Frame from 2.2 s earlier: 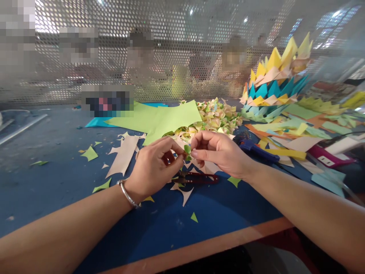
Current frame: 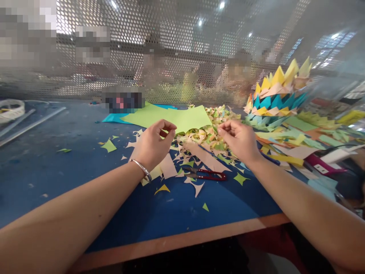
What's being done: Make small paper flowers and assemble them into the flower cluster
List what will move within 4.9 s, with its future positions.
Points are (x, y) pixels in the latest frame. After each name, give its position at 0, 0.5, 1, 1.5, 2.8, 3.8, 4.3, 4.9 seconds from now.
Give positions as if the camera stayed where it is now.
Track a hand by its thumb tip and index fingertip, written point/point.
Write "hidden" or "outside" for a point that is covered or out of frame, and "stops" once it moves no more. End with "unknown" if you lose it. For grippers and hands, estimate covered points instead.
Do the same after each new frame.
small green paper flower: (217, 129) (231, 116) hidden hidden hidden hidden hidden hidden
peach paper strip: (206, 157) (206, 157) (206, 157) (203, 157) (203, 156) (206, 148) (206, 136) (197, 133)
left hand: (173, 132)/(175, 132) (172, 133)/(173, 133) (174, 138)/(177, 138) (171, 135)/(174, 135) (159, 140)/(163, 138) (160, 131)/(158, 116) (202, 152)/(196, 151) (197, 150)/(191, 139)
right hand: (219, 131)/(219, 132) (231, 116)/(233, 117) (204, 145)/(206, 145) (198, 156)/(203, 151) (200, 156)/(208, 154) (206, 142)/(210, 143) (209, 135)/(213, 137) (206, 143)/(205, 127)

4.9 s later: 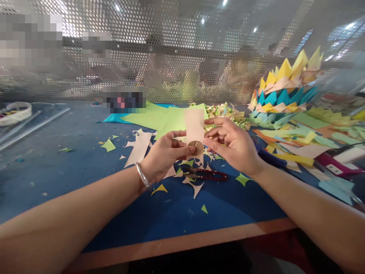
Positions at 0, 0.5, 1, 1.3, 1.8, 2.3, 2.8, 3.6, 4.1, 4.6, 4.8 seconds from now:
peach paper strip: (195, 131) (189, 128) (189, 133) (188, 133) (188, 133) (188, 135) (199, 125) (174, 115) (173, 115) (177, 120) (178, 120)
round brown cardboard template: (196, 148) (192, 143) (192, 147) (192, 148) (192, 149) (192, 149) (195, 149) (178, 134) (178, 134) (185, 139) (188, 141)
red-handled thread snips: (207, 175) (207, 175) (207, 175) (207, 175) (207, 175) (207, 175) (207, 175) (203, 169) (201, 154) (203, 137) (202, 139)
left hand: (196, 149)/(189, 137) (193, 144)/(194, 142) (191, 138)/(194, 143) (191, 139)/(194, 146) (190, 138)/(194, 145) (202, 149)/(197, 146) (205, 152)/(199, 143) (184, 134)/(177, 137) (184, 133)/(175, 138) (192, 139)/(188, 141) (194, 140)/(190, 142)
right hand: (204, 141)/(204, 124) (200, 151)/(197, 131) (198, 156)/(193, 142) (198, 158)/(192, 142) (197, 158)/(191, 144) (199, 157)/(192, 142) (199, 147)/(207, 148) (200, 179)/(206, 174) (202, 162)/(211, 161) (204, 140)/(206, 142) (202, 142)/(204, 145)

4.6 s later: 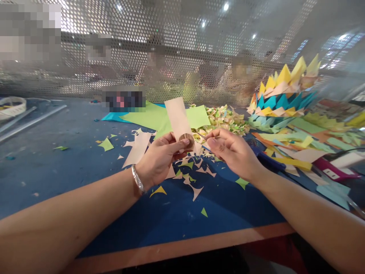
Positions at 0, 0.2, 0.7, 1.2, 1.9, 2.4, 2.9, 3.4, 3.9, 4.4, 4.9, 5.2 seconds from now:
peach paper strip: (179, 121) (180, 121) (184, 122) (185, 121) (199, 120) (208, 120) (209, 122) (206, 124) (205, 124) (208, 122) (205, 121) (208, 122)
round brown cardboard template: (186, 141) (189, 143) (195, 145) stops
left hand: (193, 141)/(189, 143) (195, 142)/(191, 144) (200, 145)/(198, 145) (201, 146)/(199, 145) (201, 146)/(195, 147) (200, 145)/(190, 150) (201, 145)/(195, 147) stops
right hand: (206, 142)/(207, 144) (204, 144)/(205, 148) (205, 144)/(204, 149) (205, 144)/(207, 153) (206, 145)/(208, 155) stops

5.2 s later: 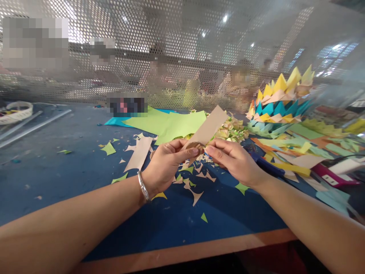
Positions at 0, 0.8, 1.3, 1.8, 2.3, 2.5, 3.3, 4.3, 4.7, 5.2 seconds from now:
peach paper strip: (208, 129) (203, 132) (208, 132) (200, 129) (208, 131) (212, 132) (218, 138) (211, 139) stops
red-handled thread snips: (205, 148) (209, 145) (209, 142) (202, 144) (203, 148) (204, 150) (204, 150) (215, 144) (204, 144) (203, 146)
left hand: (202, 150)/(196, 151) (206, 155)/(196, 153) (202, 149)/(197, 153) (197, 145)/(195, 147) (202, 149)/(198, 150) (204, 151)/(199, 155) (203, 150)/(198, 152) (204, 152)/(202, 156) (197, 144)/(196, 148) (197, 145)/(196, 148)
right hand: (207, 148)/(210, 159) (201, 155)/(205, 155) (205, 149)/(205, 155) (205, 147)/(209, 162) (207, 147)/(216, 164) (207, 147)/(216, 165) (206, 147)/(216, 165) (204, 152)/(207, 154) (209, 146)/(206, 160) (207, 147)/(212, 165)

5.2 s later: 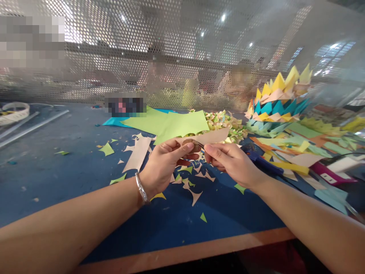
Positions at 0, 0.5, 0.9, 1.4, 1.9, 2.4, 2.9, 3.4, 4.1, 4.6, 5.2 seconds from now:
peach paper strip: (209, 137) (211, 142) (201, 146) (201, 147) (203, 150) (202, 151) (195, 148) (197, 144) (197, 148) (197, 143) (190, 146)
round brown cardboard template: (191, 146) (195, 150) (194, 152) (193, 151) (193, 153) (193, 154) (194, 155) (196, 151) (189, 143) (196, 149) (196, 151)
red-handled thread snips: (201, 145) (204, 149) hidden hidden hidden hidden (208, 148) (213, 145) (201, 144) (204, 148) hidden
left hand: (196, 145)/(195, 148) (200, 150)/(199, 155) (200, 150)/(198, 153) (200, 151)/(199, 158) (201, 153)/(200, 159) (200, 155)/(199, 160) (203, 158)/(199, 160) (202, 150)/(201, 156) (193, 144)/(194, 148) (202, 152)/(202, 159) (202, 153)/(201, 159)
right hand: (206, 147)/(211, 165) (205, 147)/(214, 166) (204, 149)/(214, 166) (204, 149)/(216, 166) (203, 151)/(216, 166) (204, 153)/(220, 166) (200, 158)/(204, 157) (203, 151)/(208, 157) (206, 148)/(212, 165) (206, 149)/(213, 165) (205, 150)/(218, 166)

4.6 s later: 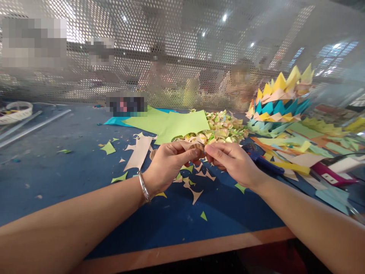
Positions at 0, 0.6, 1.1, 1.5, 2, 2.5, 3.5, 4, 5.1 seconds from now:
peach paper strip: (198, 142) (191, 145) (191, 144) (193, 141) (194, 141) (195, 142) (198, 143) (197, 145) (191, 141)
round brown cardboard template: (196, 148) (197, 150) (196, 150) (195, 149) (195, 148) (196, 149) (196, 150) (195, 154) (189, 144)
left hand: (202, 151)/(202, 158) (202, 152)/(201, 158) (203, 153)/(201, 159) (202, 153)/(199, 160) (201, 152)/(197, 161) (204, 154)/(198, 163) (203, 154)/(200, 162) (205, 161)/(190, 171) (193, 143)/(191, 147)
right hand: (206, 148)/(213, 164) (206, 149)/(218, 166) (206, 148)/(220, 165) (206, 148)/(219, 164) (206, 148)/(219, 164) (206, 149)/(220, 164) (206, 149)/(220, 164) (200, 157)/(203, 156) (205, 148)/(208, 162)

